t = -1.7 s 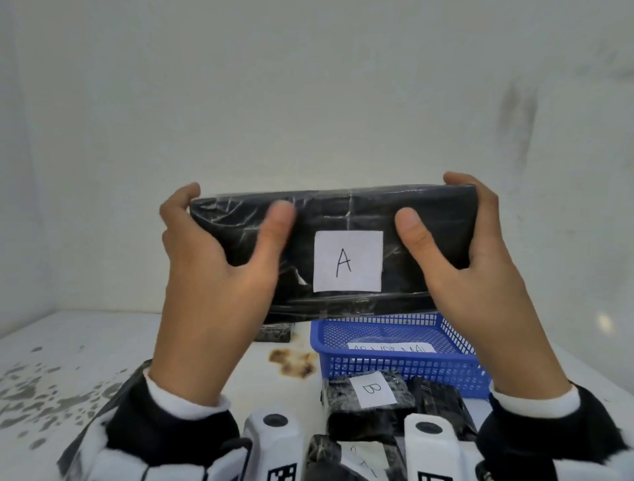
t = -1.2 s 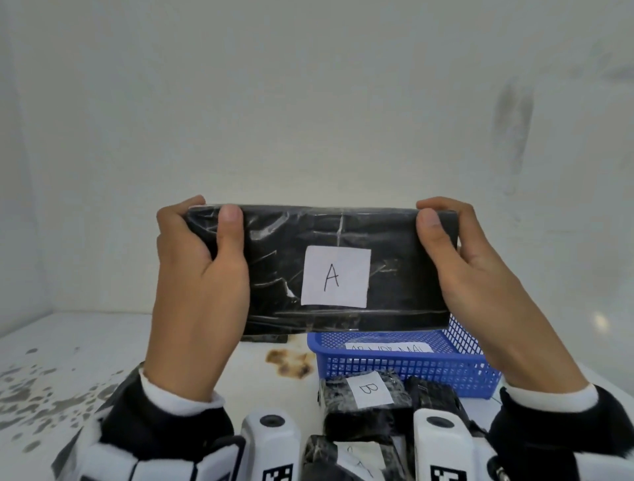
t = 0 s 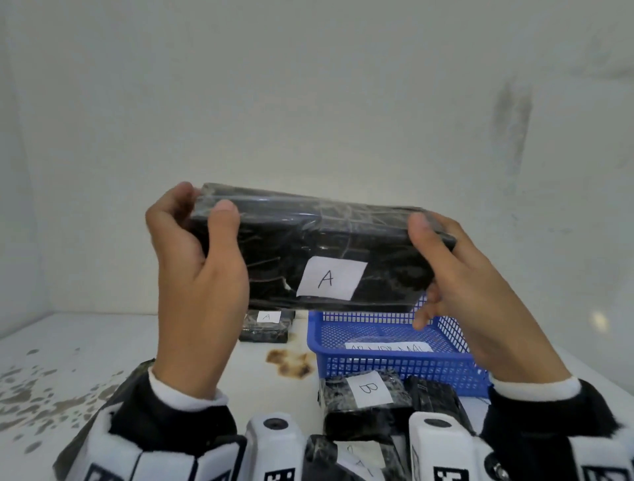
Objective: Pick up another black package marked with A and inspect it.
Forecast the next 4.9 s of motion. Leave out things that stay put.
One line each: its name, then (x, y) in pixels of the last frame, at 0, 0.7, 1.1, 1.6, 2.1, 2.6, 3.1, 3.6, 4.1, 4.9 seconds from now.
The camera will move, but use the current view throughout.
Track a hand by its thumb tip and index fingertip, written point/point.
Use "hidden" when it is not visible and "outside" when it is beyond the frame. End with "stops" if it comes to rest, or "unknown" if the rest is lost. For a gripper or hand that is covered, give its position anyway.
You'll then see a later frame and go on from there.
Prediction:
long black wrapped package labeled A: (322, 251) (341, 230) (340, 225) (333, 229) (318, 240) (327, 243) (347, 224) (325, 218) (323, 218) (338, 224)
left hand: (224, 196)/(208, 187) (211, 193)/(228, 178) (284, 231)/(231, 168) (312, 240)/(225, 175) (323, 246)/(214, 187) (299, 205)/(221, 190) (222, 199)/(236, 191) (234, 226)/(222, 165) (301, 248)/(229, 164) (269, 214)/(221, 181)
right hand: (416, 215)/(403, 210) (448, 221)/(423, 200) (419, 224)/(430, 189) (392, 244)/(435, 172) (347, 263)/(405, 208) (378, 236)/(415, 209) (452, 205)/(463, 158) (401, 225)/(412, 186) (366, 247)/(419, 181) (418, 218)/(438, 174)

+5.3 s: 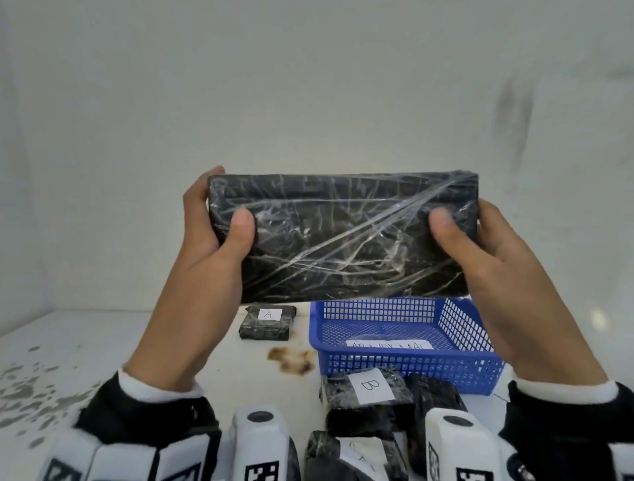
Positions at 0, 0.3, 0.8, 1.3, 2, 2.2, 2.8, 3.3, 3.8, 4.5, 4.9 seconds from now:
long black wrapped package labeled A: (346, 236) (350, 250) (348, 252) (330, 265) (335, 250) (338, 237) (338, 217) (343, 230) (348, 235) (340, 239) (348, 236)
left hand: (240, 197)/(231, 158) (239, 188)/(242, 191) (334, 242)/(238, 193) (318, 228)/(225, 206) (245, 191)/(224, 179) (250, 207)/(242, 184) (209, 180)/(228, 163) (229, 193)/(241, 185) (311, 238)/(245, 182) (326, 243)/(237, 185) (236, 173)/(229, 197)
right hand: (440, 213)/(431, 194) (454, 195)/(433, 198) (414, 209)/(435, 200) (353, 241)/(428, 210) (391, 225)/(418, 212) (429, 204)/(421, 194) (436, 209)/(444, 180) (439, 206)/(442, 197) (399, 243)/(441, 181) (376, 244)/(444, 192) (409, 219)/(445, 189)

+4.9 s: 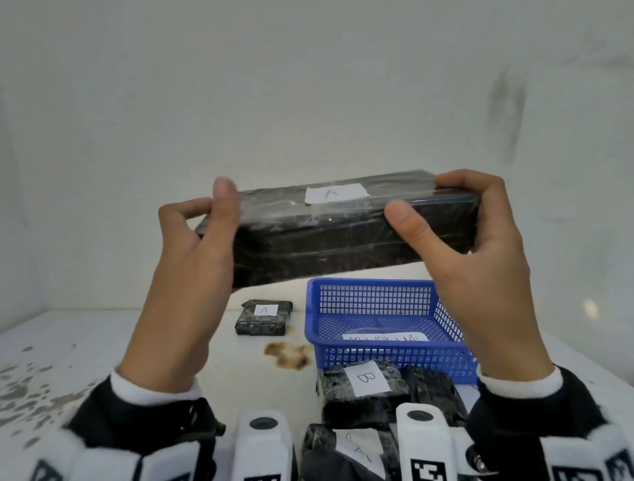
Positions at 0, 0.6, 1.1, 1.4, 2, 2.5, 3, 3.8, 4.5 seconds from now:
long black wrapped package labeled A: (340, 228) (323, 196) (329, 198) (320, 207) (320, 214) (336, 218) (333, 238) (323, 255) (336, 255)
left hand: (225, 164)/(219, 190) (226, 193)/(201, 145) (296, 242)/(216, 177) (304, 242)/(208, 192) (278, 210)/(199, 171) (205, 181)/(220, 187) (202, 173)/(204, 207) (309, 215)/(202, 211) (283, 204)/(210, 205)
right hand: (401, 210)/(437, 179) (405, 216)/(404, 190) (377, 238)/(422, 177) (366, 239)/(418, 177) (394, 218)/(427, 175) (444, 190)/(437, 182) (444, 186)/(435, 198) (352, 234)/(427, 196) (404, 201)/(429, 180)

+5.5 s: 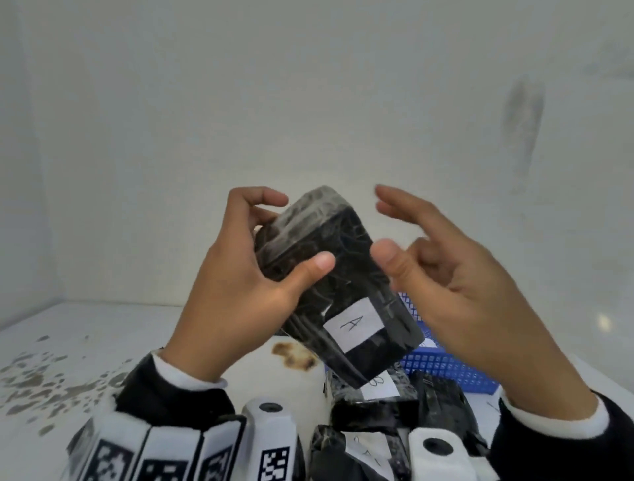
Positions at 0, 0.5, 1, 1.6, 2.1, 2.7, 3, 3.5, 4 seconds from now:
long black wrapped package labeled A: (337, 286) (348, 259) (364, 221) (368, 242) (364, 243) (371, 241) (347, 223) (364, 217) (355, 176)
left hand: (343, 256)/(293, 201) (378, 284)/(331, 189) (334, 223)/(336, 179) (358, 248)/(324, 207) (329, 231)/(319, 207) (325, 194)/(332, 234) (311, 247)/(308, 211) (340, 270)/(325, 191) (335, 254)/(295, 184)
right hand: (382, 236)/(374, 181) (386, 280)/(378, 216) (423, 240)/(396, 201) (390, 263)/(406, 213) (409, 224)/(403, 209) (401, 240)/(408, 206) (395, 244)/(404, 178) (378, 295)/(389, 186) (385, 260)/(420, 156)

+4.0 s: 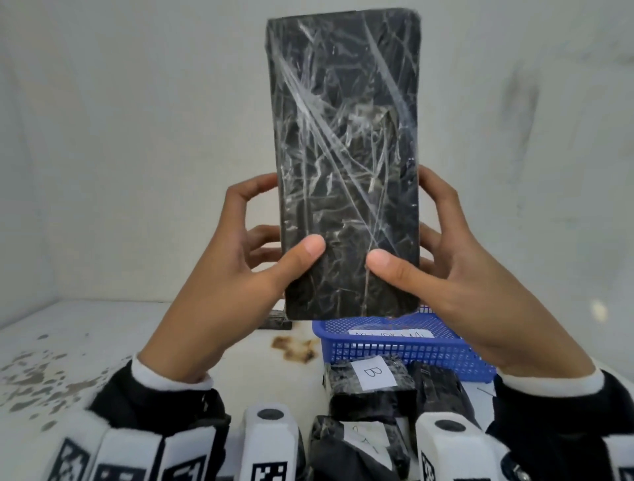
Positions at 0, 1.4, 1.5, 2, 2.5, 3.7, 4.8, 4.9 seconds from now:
long black wrapped package labeled A: (347, 167) (350, 232) (348, 233) (350, 252) (350, 270) (345, 270) (332, 242) (327, 229)
left hand: (328, 245)/(288, 176) (323, 230)/(327, 221) (313, 225)/(324, 223) (330, 229)/(325, 220) (328, 223)/(326, 225) (328, 207)/(325, 186) (264, 149)/(328, 195) (294, 170)/(311, 201)
right hand: (378, 250)/(412, 146) (388, 235)/(375, 209) (388, 235)/(374, 211) (374, 246)/(369, 223) (364, 259)/(375, 179) (364, 251)/(371, 186) (369, 239)/(360, 182) (366, 234)/(363, 167)

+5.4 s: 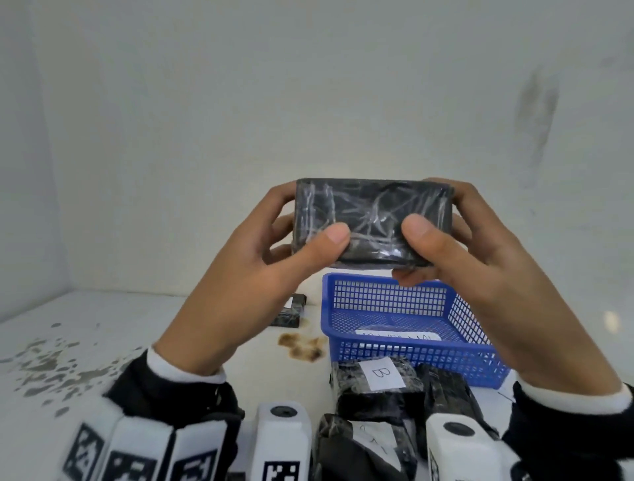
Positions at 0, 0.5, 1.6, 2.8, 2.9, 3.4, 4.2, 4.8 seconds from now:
long black wrapped package labeled A: (372, 223) (352, 247) (345, 180) (348, 205) (351, 215) (349, 246) (356, 263) (346, 265)
left hand: (346, 234)/(340, 195) (332, 222)/(318, 199) (330, 243)/(296, 156) (335, 231)/(301, 172) (334, 233)/(312, 173) (336, 232)/(311, 204) (344, 220)/(326, 192) (336, 193)/(321, 199)
right hand: (411, 232)/(403, 203) (380, 246)/(394, 218) (376, 260)/(401, 157) (388, 247)/(403, 210) (389, 249)/(406, 219) (385, 251)/(377, 208) (390, 228)/(377, 215) (403, 205)/(370, 217)

